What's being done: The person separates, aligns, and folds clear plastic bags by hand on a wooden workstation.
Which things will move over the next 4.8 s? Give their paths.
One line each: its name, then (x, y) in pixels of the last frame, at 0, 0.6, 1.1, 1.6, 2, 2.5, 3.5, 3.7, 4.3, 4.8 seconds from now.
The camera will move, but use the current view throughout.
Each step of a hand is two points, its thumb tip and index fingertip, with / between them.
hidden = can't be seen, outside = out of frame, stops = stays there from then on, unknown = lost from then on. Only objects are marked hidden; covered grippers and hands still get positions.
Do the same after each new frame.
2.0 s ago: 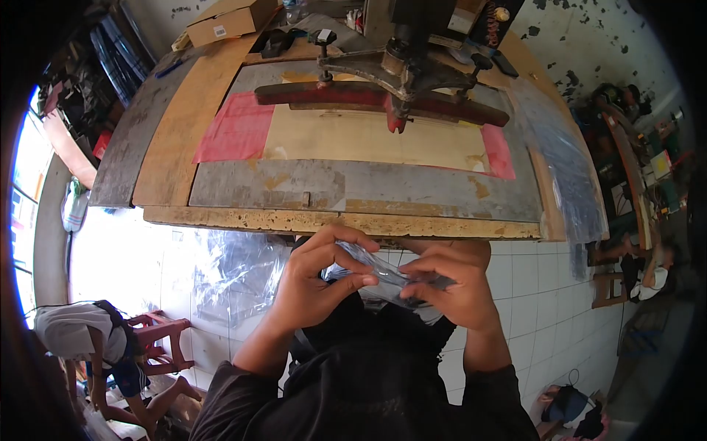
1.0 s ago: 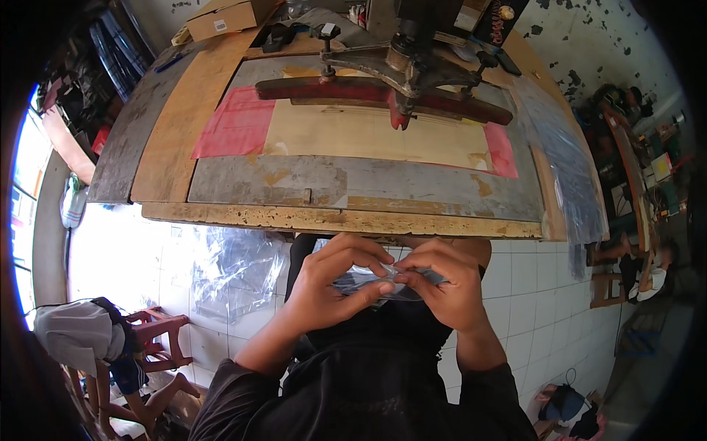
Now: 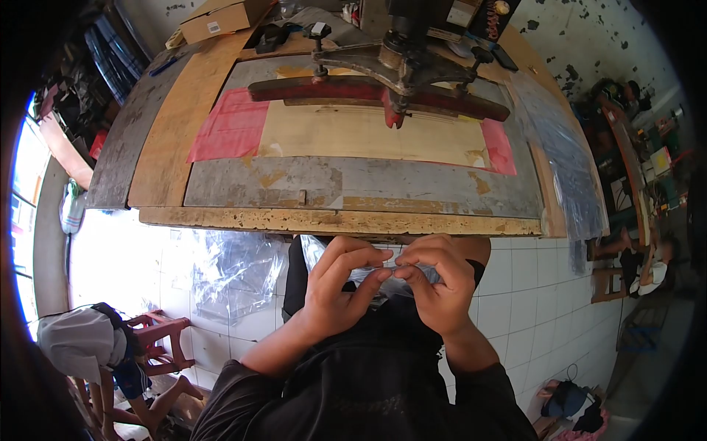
clear plastic bag: (387, 281) (384, 282) (394, 272) (385, 270) (393, 227) (388, 214) (391, 224) (391, 223) (395, 222) (398, 219)
left hand: (388, 269)/(384, 253) (388, 284)/(375, 246) (337, 266)/(331, 254) (332, 258)/(323, 241) (313, 184)/(310, 152) (311, 169)/(306, 145) (321, 176)/(317, 152) (322, 176)/(319, 155) (361, 224)/(333, 176) (384, 224)/(365, 175)
right hand: (390, 270)/(401, 258) (396, 274)/(405, 262) (482, 234)/(484, 210) (453, 255)/(455, 240) (483, 177)/(474, 179) (477, 171)/(474, 167) (471, 177)/(470, 171) (472, 176)/(471, 170) (447, 209)/(463, 182) (431, 220)/(451, 179)

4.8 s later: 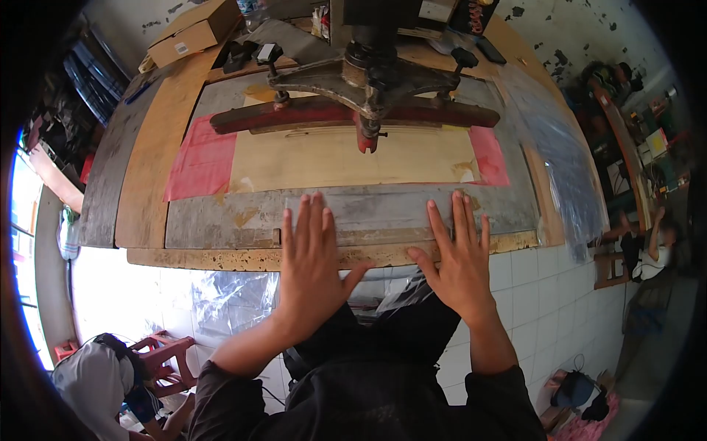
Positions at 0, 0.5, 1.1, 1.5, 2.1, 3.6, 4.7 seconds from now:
clear plastic bag: (378, 254) (383, 255) (388, 249) (417, 290) (422, 333) (375, 321) (408, 352)
left hand: (363, 260)/(339, 210) (404, 267)/(390, 214) (401, 276)/(388, 229) (447, 312)/(455, 264) (422, 315)/(420, 293) (252, 265)/(251, 256) (370, 335)/(345, 304)
right hand: (414, 250)/(435, 204) (443, 243)/(467, 204) (463, 222)/(478, 210) (500, 278)/(524, 263) (439, 299)/(454, 279) (470, 320)/(447, 296) (433, 349)/(411, 313)

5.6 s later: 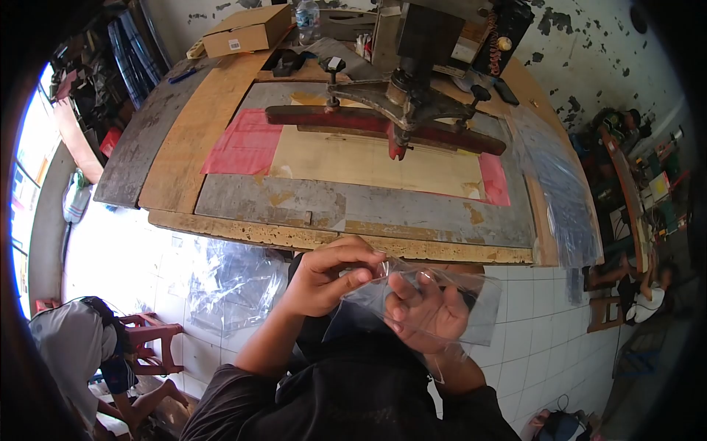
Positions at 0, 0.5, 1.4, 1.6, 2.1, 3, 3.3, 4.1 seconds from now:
clear plastic bag: (418, 311) (417, 304) (419, 295) (404, 284) (390, 286) (420, 277) (417, 274) (404, 252)
left hand: (365, 274)/(380, 255) (379, 284)/(388, 267) (394, 278)/(385, 265) (380, 263)/(377, 253) (391, 270)/(400, 249) (378, 278)/(372, 257) (373, 268)/(373, 263) (342, 242)/(345, 222)
right hand: (453, 289)/(423, 272) (464, 290)/(436, 269) (452, 286)/(434, 282) (426, 297)/(402, 295) (443, 315)/(460, 290) (481, 245)/(486, 234) (473, 241)/(476, 227) (495, 211)/(496, 201)

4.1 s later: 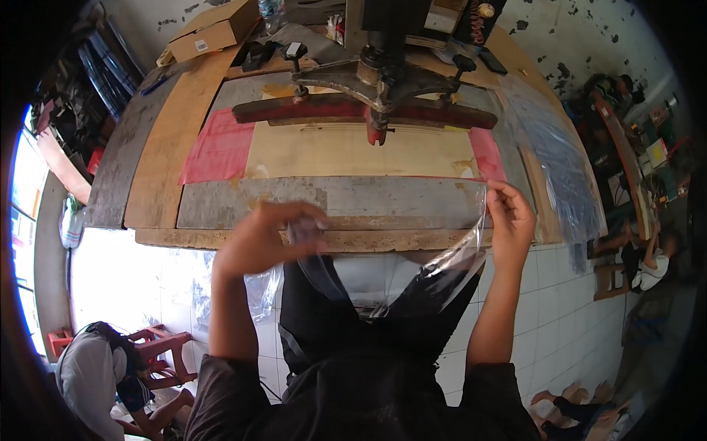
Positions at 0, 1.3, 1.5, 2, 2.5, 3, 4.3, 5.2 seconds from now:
clear plastic bag: (392, 248) (377, 240) (378, 238) (381, 238) (385, 235) (388, 235) (504, 337) (372, 297)
left hand: (323, 245)/(324, 222) (314, 190)/(309, 171) (311, 184)/(311, 169) (368, 241)/(353, 193) (387, 242)/(380, 198) (374, 241)/(368, 200) (364, 383)/(372, 328) (350, 293)/(366, 271)
right hand: (491, 192)/(491, 182) (462, 192)/(460, 183) (464, 197)/(454, 183) (414, 229)/(426, 189) (394, 234)/(398, 196) (437, 226)/(442, 202) (600, 305)/(617, 285) (472, 271)/(475, 249)

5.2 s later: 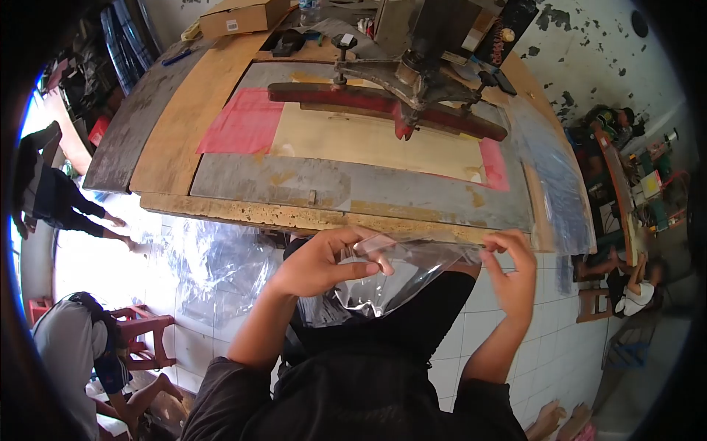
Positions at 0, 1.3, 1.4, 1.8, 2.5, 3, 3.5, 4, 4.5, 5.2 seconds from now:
clear plastic bag: (392, 276) (374, 272) (374, 271) (392, 269) (391, 281) (388, 280) (414, 286) (428, 288) (397, 247) (403, 250)
left hand: (377, 267)/(391, 249) (327, 240)/(337, 278) (325, 238)/(339, 273) (360, 252)/(375, 264) (402, 274)/(408, 268) (395, 282)/(401, 268) (367, 277)/(362, 257) (347, 242)/(337, 233) (333, 173)/(327, 152) (329, 173)/(322, 139)
right hand: (480, 261)/(485, 240) (451, 269)/(459, 245) (458, 265)/(461, 244) (487, 253)/(492, 242) (405, 282)/(417, 256) (409, 273)/(415, 259) (470, 264)/(475, 259) (540, 238)/(535, 235) (484, 192)/(483, 187) (483, 197)/(484, 188)

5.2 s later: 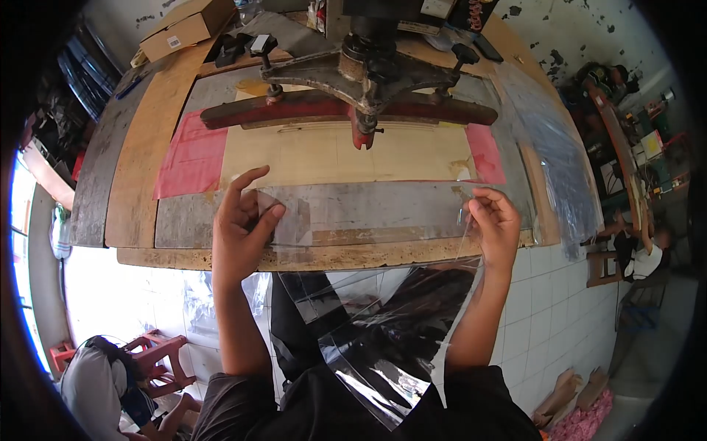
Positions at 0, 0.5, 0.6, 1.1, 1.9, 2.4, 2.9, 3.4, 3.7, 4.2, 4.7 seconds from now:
clear plastic bag: (376, 287) (376, 294) (380, 294) (376, 297) (372, 300) (374, 294) (368, 287) (374, 276) (372, 277) (370, 281) (366, 275)
left hand: (278, 210)/(264, 170) (279, 211)/(279, 194) (279, 211)/(279, 194) (282, 222)/(280, 202) (281, 224)/(278, 205) (287, 215)/(285, 196) (285, 213)/(284, 194) (290, 216)/(288, 198) (288, 215)/(287, 198) (277, 215)/(275, 200) (277, 219)/(272, 194)

